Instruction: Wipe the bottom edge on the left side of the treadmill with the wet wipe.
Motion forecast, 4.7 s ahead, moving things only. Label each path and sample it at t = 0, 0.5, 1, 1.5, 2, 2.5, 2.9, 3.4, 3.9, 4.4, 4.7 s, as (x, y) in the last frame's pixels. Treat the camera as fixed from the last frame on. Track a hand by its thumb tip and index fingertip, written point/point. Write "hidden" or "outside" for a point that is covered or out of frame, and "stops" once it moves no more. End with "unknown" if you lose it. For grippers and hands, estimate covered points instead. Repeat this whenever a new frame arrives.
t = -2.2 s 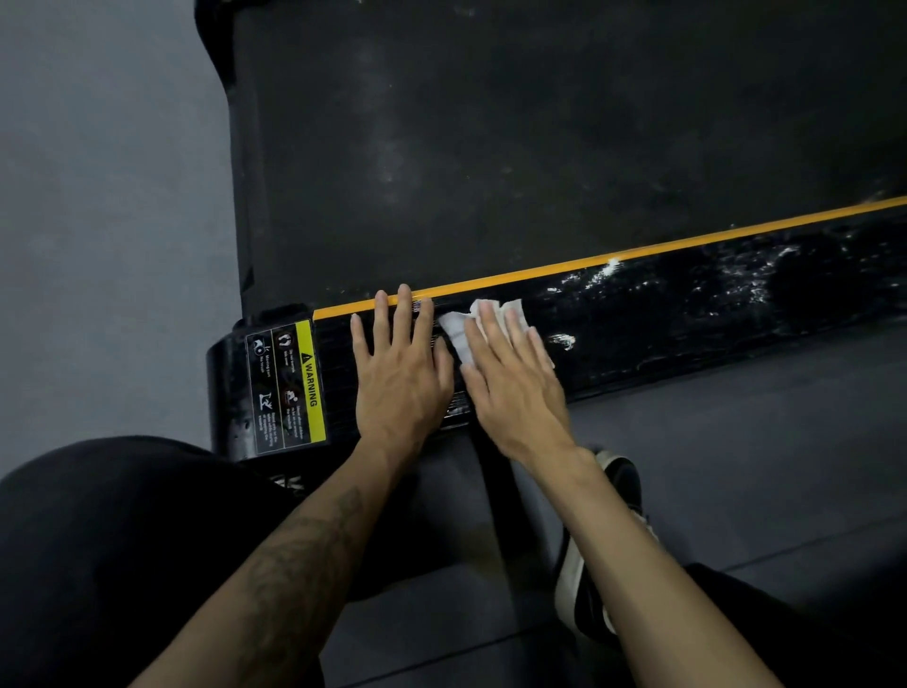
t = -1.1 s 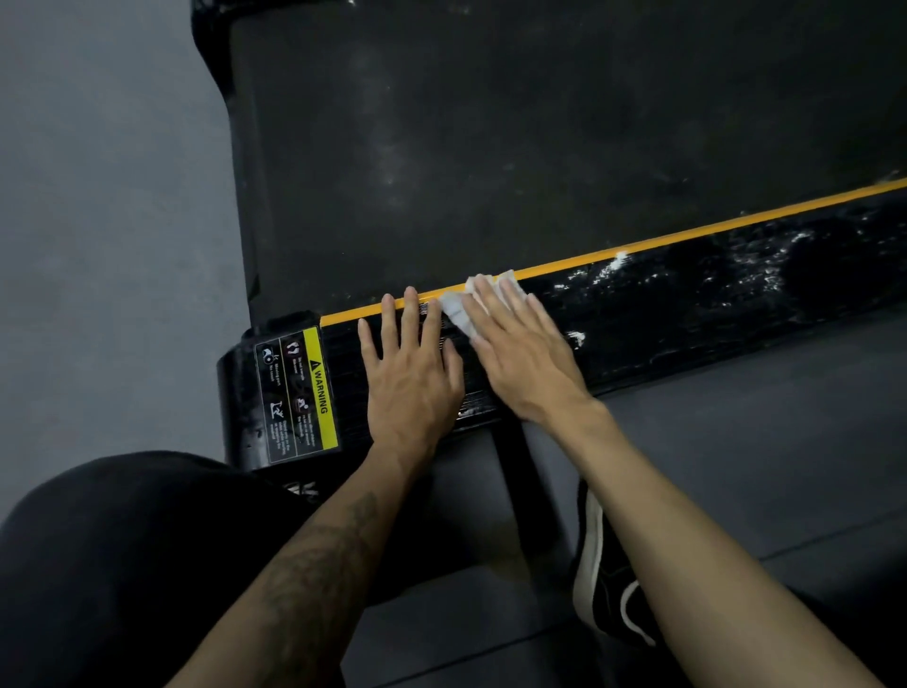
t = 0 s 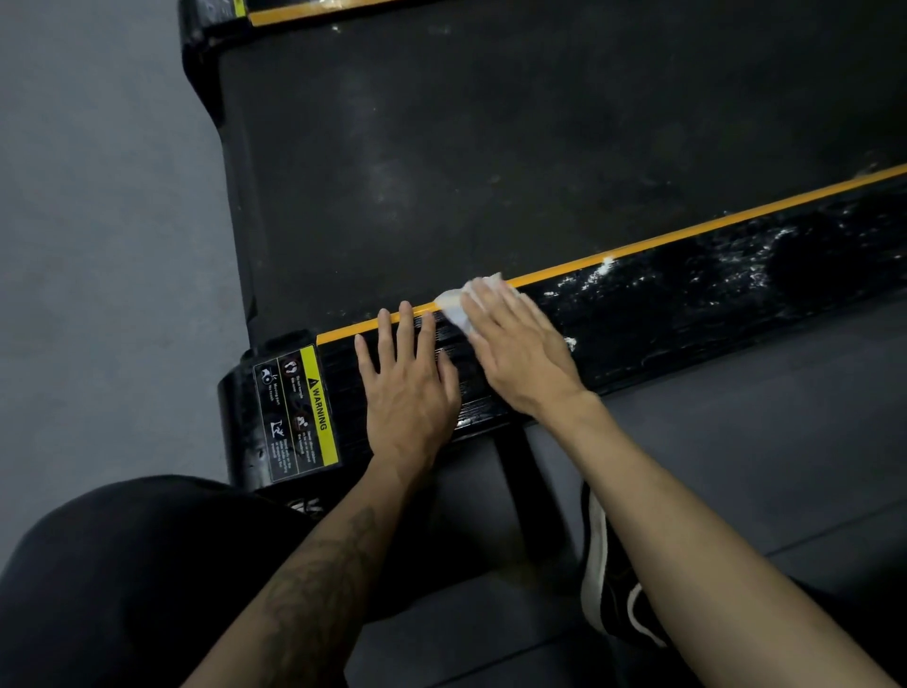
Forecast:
white wet wipe: (476, 302) (524, 292) (512, 309) (496, 323) (539, 313) (519, 334) (520, 345) (534, 338) (554, 334) (520, 358) (543, 348)
left hand: (441, 354)/(423, 315) (455, 358)/(441, 317) (464, 362)/(452, 319) (465, 360)/(453, 318) (470, 358)/(457, 313) stops
right hand: (477, 328)/(474, 284) (514, 320)/(526, 275) (494, 338)/(510, 289) (496, 356)/(498, 306) (524, 344)/(541, 296) (503, 367)/(516, 316) (500, 379)/(516, 327) (532, 370)/(539, 324) (540, 360)/(556, 319) (514, 390)/(518, 343) (530, 376)/(543, 333)

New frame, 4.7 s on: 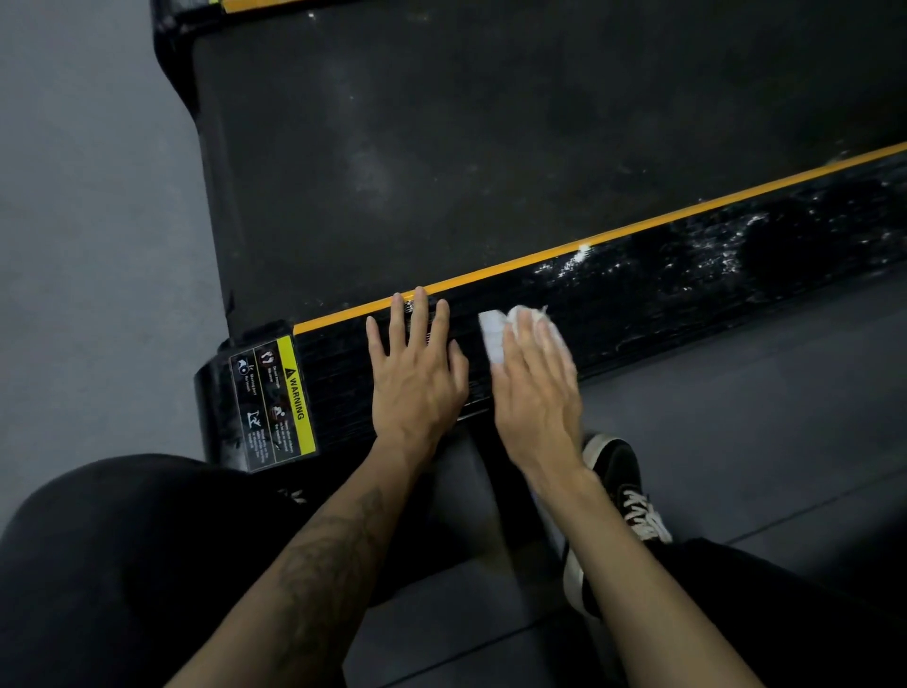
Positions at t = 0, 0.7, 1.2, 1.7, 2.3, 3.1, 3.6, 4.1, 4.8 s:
white wet wipe: (519, 335) (534, 338) (504, 361) (550, 354) (534, 365) (566, 352) (562, 352) (581, 333) (570, 323)
left hand: (451, 343)/(435, 300) (456, 343)/(437, 299) (462, 344)/(451, 299) (460, 342)/(448, 303) (478, 334)/(452, 302) (496, 324)/(474, 305) (500, 318)/(476, 283) stops
right hand: (506, 362)/(518, 320) (518, 364)/(533, 322) (497, 394)/(508, 346) (539, 383)/(553, 337) (508, 415)/(522, 352) (545, 400)/(560, 338) (549, 403)/(548, 344) (570, 377)/(577, 320) (570, 359)/(561, 311)

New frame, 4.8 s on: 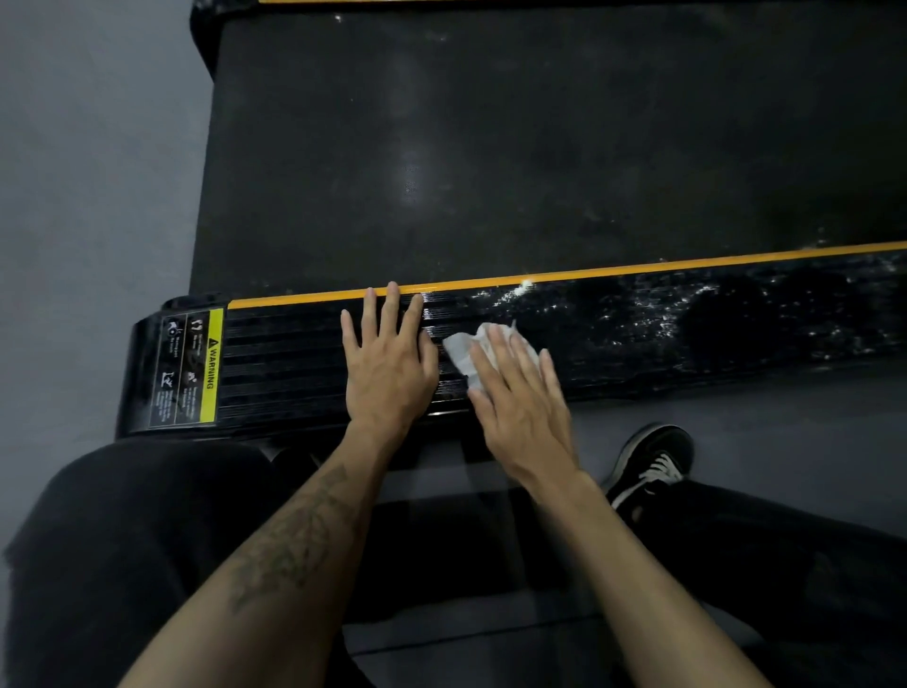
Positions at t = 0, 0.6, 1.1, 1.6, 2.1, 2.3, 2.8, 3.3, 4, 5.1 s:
white wet wipe: (489, 353) (495, 342) (471, 337) (497, 327) (489, 315) (485, 316) (494, 308) (460, 302) (460, 292) (520, 287)
right hand: (480, 388)/(485, 339) (474, 371)/(490, 324) (464, 368)/(467, 320) (490, 350)/(497, 305) (466, 339)/(484, 296) (481, 339)/(485, 294) (476, 330)/(491, 289) (450, 330)/(454, 285) (449, 317)/(455, 276) (494, 308)/(524, 270)

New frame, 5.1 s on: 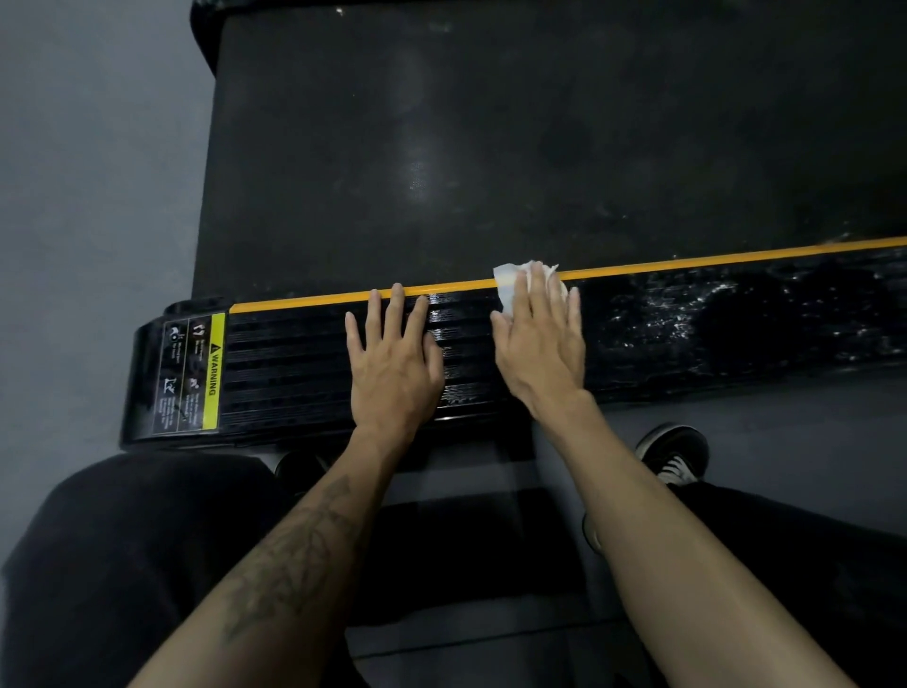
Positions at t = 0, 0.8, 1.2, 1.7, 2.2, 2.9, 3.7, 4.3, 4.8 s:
white wet wipe: (527, 288) (541, 292) (534, 297) (520, 309) (521, 305) (519, 302) (542, 297) (533, 295) (564, 290)
left hand: (428, 336)/(416, 297) (434, 339)/(426, 300) (443, 339)/(438, 303) stops
right hand: (500, 310)/(531, 270) (499, 314)/(541, 275) (494, 325)/(524, 283) (470, 320)/(510, 284) (499, 329)/(496, 290) (532, 327)/(503, 280) (512, 314)/(522, 275) (512, 321)/(511, 279) (538, 302)/(548, 264)

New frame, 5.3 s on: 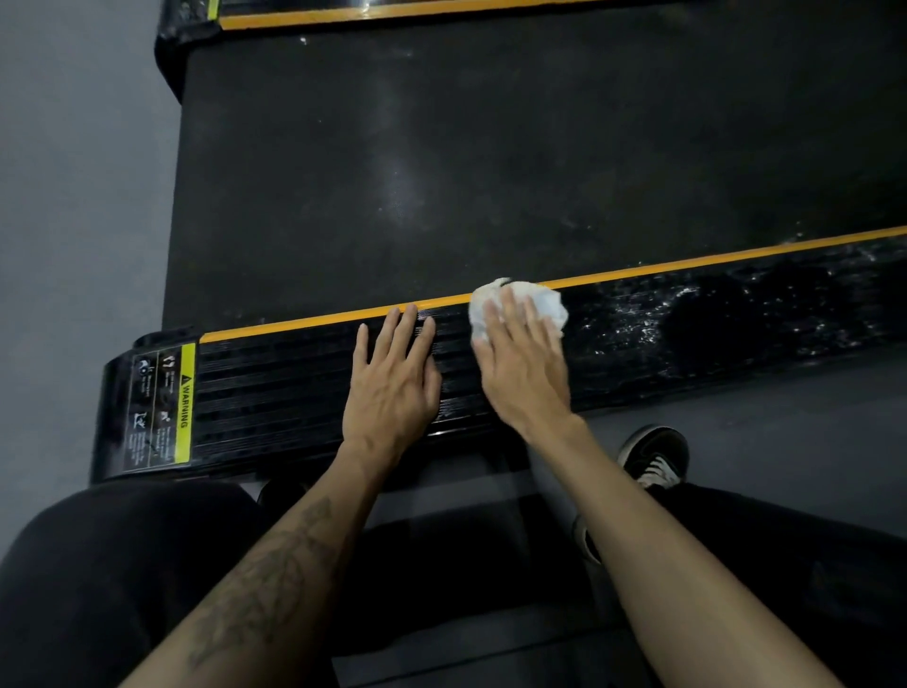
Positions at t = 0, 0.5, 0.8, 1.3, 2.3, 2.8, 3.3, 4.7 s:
white wet wipe: (517, 311) (500, 321) (515, 319) (509, 332) (535, 342) (540, 340) (548, 344) (565, 363)
left hand: (428, 358)/(423, 319) (428, 358)/(423, 324) (446, 356)/(423, 324) (455, 354)/(437, 312) stops
right hand: (485, 335)/(495, 295) (480, 354)/(474, 311) (487, 347)/(494, 306) (484, 364)/(483, 320) (497, 367)/(513, 339) (513, 367)/(514, 323) (508, 366)/(522, 325) (538, 381)/(544, 347)

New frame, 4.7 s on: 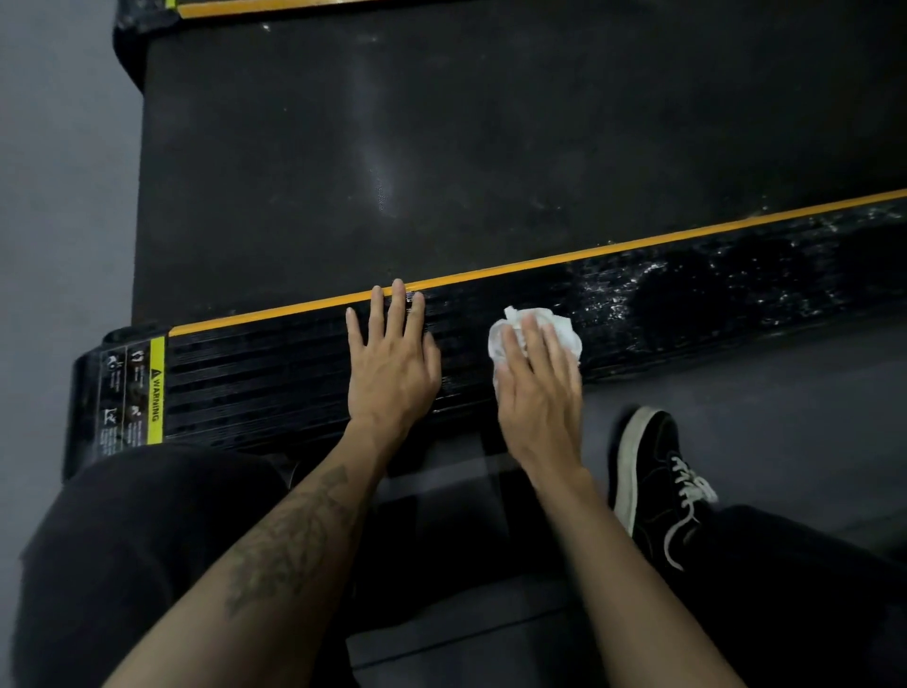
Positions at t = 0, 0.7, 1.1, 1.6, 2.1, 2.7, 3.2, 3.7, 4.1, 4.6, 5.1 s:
white wet wipe: (534, 342) (515, 359) (528, 362) (539, 365) (538, 363) (570, 360) (591, 350) (549, 352) (561, 345) (574, 333) (586, 325)
left hand: (427, 334)/(411, 294) (427, 335)/(414, 294) (426, 334)/(413, 293) (428, 334)/(416, 294) (448, 330)/(429, 299) (485, 327)/(470, 282) (485, 322)/(469, 278) stops
right hand: (508, 361)/(515, 327) (501, 390)/(498, 352) (506, 388)/(507, 347) (520, 389)/(524, 352) (504, 388)/(515, 349) (548, 392)/(546, 348) (563, 369)/(571, 332) (516, 380)/(520, 341) (535, 369)/(533, 332) (545, 352)/(540, 313) (555, 329)/(562, 291)

